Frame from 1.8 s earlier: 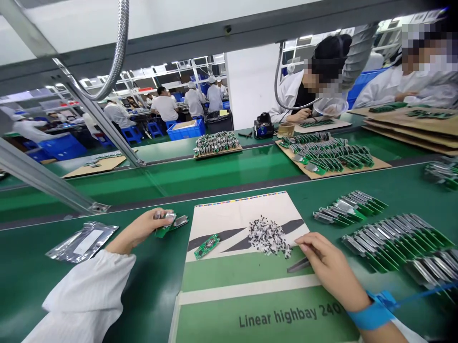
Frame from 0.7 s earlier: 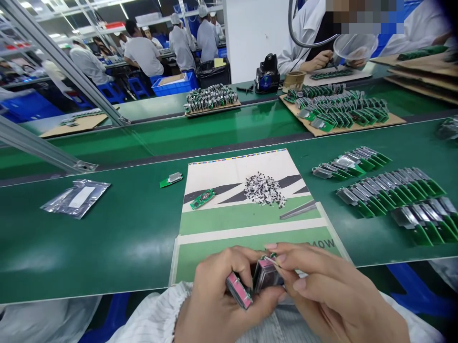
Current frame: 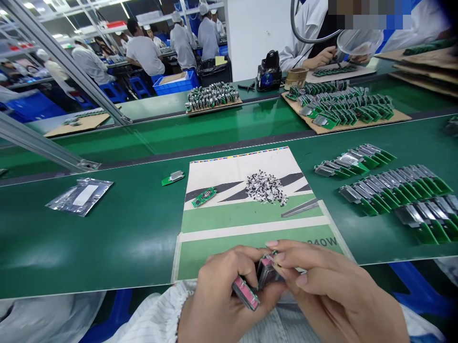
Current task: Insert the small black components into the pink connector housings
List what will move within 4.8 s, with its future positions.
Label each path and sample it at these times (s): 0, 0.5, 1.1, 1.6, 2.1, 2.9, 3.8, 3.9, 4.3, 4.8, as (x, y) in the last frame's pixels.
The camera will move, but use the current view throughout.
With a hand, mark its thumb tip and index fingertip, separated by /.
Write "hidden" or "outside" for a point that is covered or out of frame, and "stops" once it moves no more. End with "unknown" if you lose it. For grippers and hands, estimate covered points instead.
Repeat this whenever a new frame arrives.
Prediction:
green circuit board with pink connector: (267, 270) (272, 272) (274, 272) (280, 273) (279, 255) (410, 228) (402, 218) stops
green circuit board with pink connector: (245, 293) (247, 296) (257, 306) (257, 312) (244, 262) (245, 240) (248, 247) stops
left hand: (280, 282)/(252, 293) (282, 282)/(256, 292) (281, 275)/(263, 298) (289, 289)/(267, 308) (280, 264)/(253, 269) (269, 243)/(249, 246) (264, 237)/(256, 238) (263, 238)/(254, 239) (264, 242)/(257, 241) (265, 243)/(258, 243)
right hand: (292, 274)/(295, 300) (290, 270)/(312, 282) (296, 262)/(309, 289) (296, 267)/(305, 249) (278, 263)/(280, 250) (401, 228)/(405, 230) (284, 201)/(283, 207) (283, 200)/(282, 207) (284, 198)/(283, 203) (286, 190)/(279, 189)

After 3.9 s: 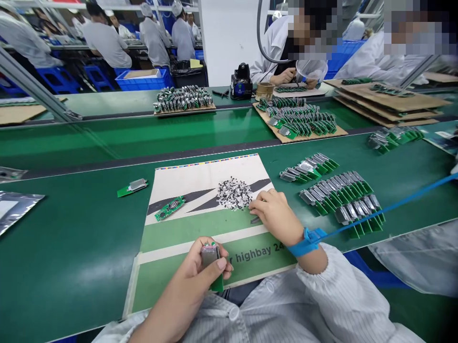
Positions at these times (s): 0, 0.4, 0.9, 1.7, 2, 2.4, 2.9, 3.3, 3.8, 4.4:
green circuit board with pink connector: (213, 265) (213, 266) (212, 268) (235, 266) (233, 274) (230, 275) (228, 275) stops
small black component: hidden hidden (252, 198) (245, 248) (244, 258) (238, 260) (236, 261) (234, 260) (233, 257) hidden
left hand: (230, 253)/(222, 254) (231, 257)/(225, 256) (232, 258)/(226, 258) (250, 280)/(251, 255) (250, 295)/(252, 255) (248, 295)/(253, 262) (247, 295)/(252, 259) (249, 293)/(252, 259) (250, 289)/(251, 259) (252, 293)/(252, 268)
right hand: (253, 208)/(252, 215) (254, 206)/(253, 211) (254, 199)/(248, 198) (252, 251)/(250, 253) (254, 261)/(248, 264) (259, 261)/(257, 292) (256, 263)/(262, 298) (255, 260)/(258, 294) (248, 263)/(258, 284) (252, 265)/(261, 257)

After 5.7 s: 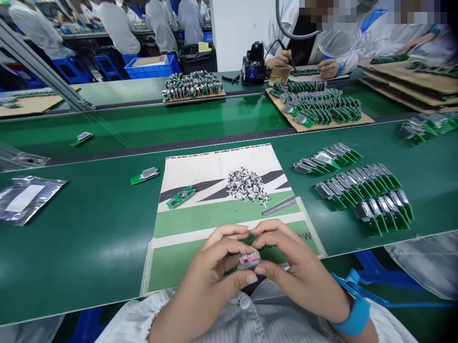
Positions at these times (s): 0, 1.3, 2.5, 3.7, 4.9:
green circuit board with pink connector: (249, 260) (363, 219) (356, 222) stops
green circuit board with pink connector: (181, 196) (187, 193) (231, 243) (247, 260) (244, 259)
small black component: hidden hidden (263, 214) (254, 240) (252, 243)
left hand: (256, 272)/(258, 259) (189, 196)/(186, 186) (244, 247)/(237, 228) (255, 264)/(249, 249) (257, 267)/(246, 256)
right hand: (256, 262)/(254, 255) (337, 209)/(341, 209) (268, 212)/(257, 212) (266, 248)/(266, 249) (265, 253)/(266, 264)

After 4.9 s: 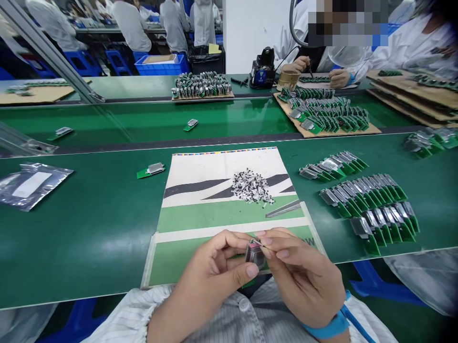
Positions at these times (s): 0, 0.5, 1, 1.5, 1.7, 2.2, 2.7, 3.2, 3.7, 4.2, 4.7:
green circuit board with pink connector: (255, 255) (255, 257) (255, 258) (256, 258) (256, 257) (257, 257) (255, 255) (255, 252) (254, 246) (148, 160) (159, 184)
green circuit board with metal display: (191, 125) (191, 125) (191, 125) (191, 125) (191, 125) (191, 125) (191, 125) (191, 125) (191, 125) (191, 125) (193, 148)
green circuit board with metal display: (62, 133) (62, 133) (62, 133) (62, 133) (62, 133) (62, 133) (62, 133) (62, 133) (62, 133) (62, 133) (150, 121)
left hand: (264, 266)/(254, 254) (262, 270)/(252, 259) (263, 272)/(257, 260) (262, 275)/(258, 266) (262, 274)/(258, 264) (262, 272)/(258, 261) (262, 266)/(259, 258) (261, 263)/(258, 257) (262, 258)/(255, 252) (147, 145)/(155, 150) (156, 120)/(151, 125)
right hand: (271, 253)/(276, 263) (268, 254)/(274, 261) (273, 256)/(276, 276) (273, 258)/(276, 279) (273, 254)/(279, 270) (272, 254)/(280, 270) (270, 249)/(281, 253) (268, 243)/(281, 249) (264, 247)/(270, 252) (265, 129)/(266, 123) unknown

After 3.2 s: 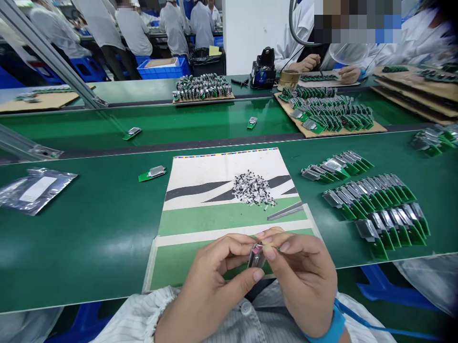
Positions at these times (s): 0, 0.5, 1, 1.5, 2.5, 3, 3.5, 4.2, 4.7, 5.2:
green circuit board with pink connector: (256, 257) (254, 252) (149, 165) (161, 189) (194, 254) (229, 337) (234, 339) (243, 293) (248, 271) (247, 263)
green circuit board with metal display: (252, 122) (252, 122) (252, 122) (222, 147) (195, 170) stops
green circuit board with metal display: (133, 132) (133, 132) (133, 132) (152, 125) (175, 191) stops
left hand: (263, 269)/(259, 263) (263, 264)/(255, 257) (146, 148)/(155, 153) (156, 122)/(151, 128) (202, 271)/(205, 259) outside/(248, 335) (240, 330)/(254, 335) (243, 286)/(257, 294) (246, 269)/(260, 274) (244, 263)/(258, 266)
right hand: (270, 248)/(282, 255) (265, 252)/(271, 258) (266, 129)/(267, 123) unknown

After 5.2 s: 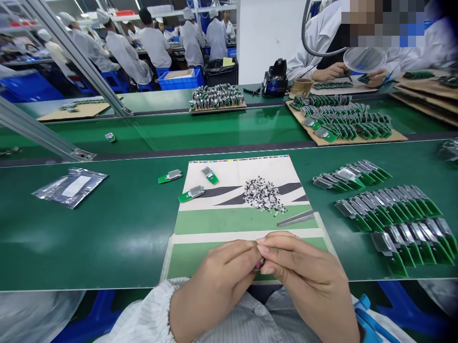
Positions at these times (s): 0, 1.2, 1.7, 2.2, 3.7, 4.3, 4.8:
green circuit board with pink connector: (259, 262) (333, 239) (368, 235) (359, 233) hidden hidden hidden
bunch of green circuit boards: (415, 244) (415, 244) (415, 244) (390, 232) (402, 229) (409, 223) (452, 220)
right hand: (265, 260)/(253, 250) (342, 233)/(331, 222) (362, 231)/(363, 229) (356, 235)/(382, 219) (450, 227)/(433, 216) (422, 223)/(407, 210) outside/(449, 210)

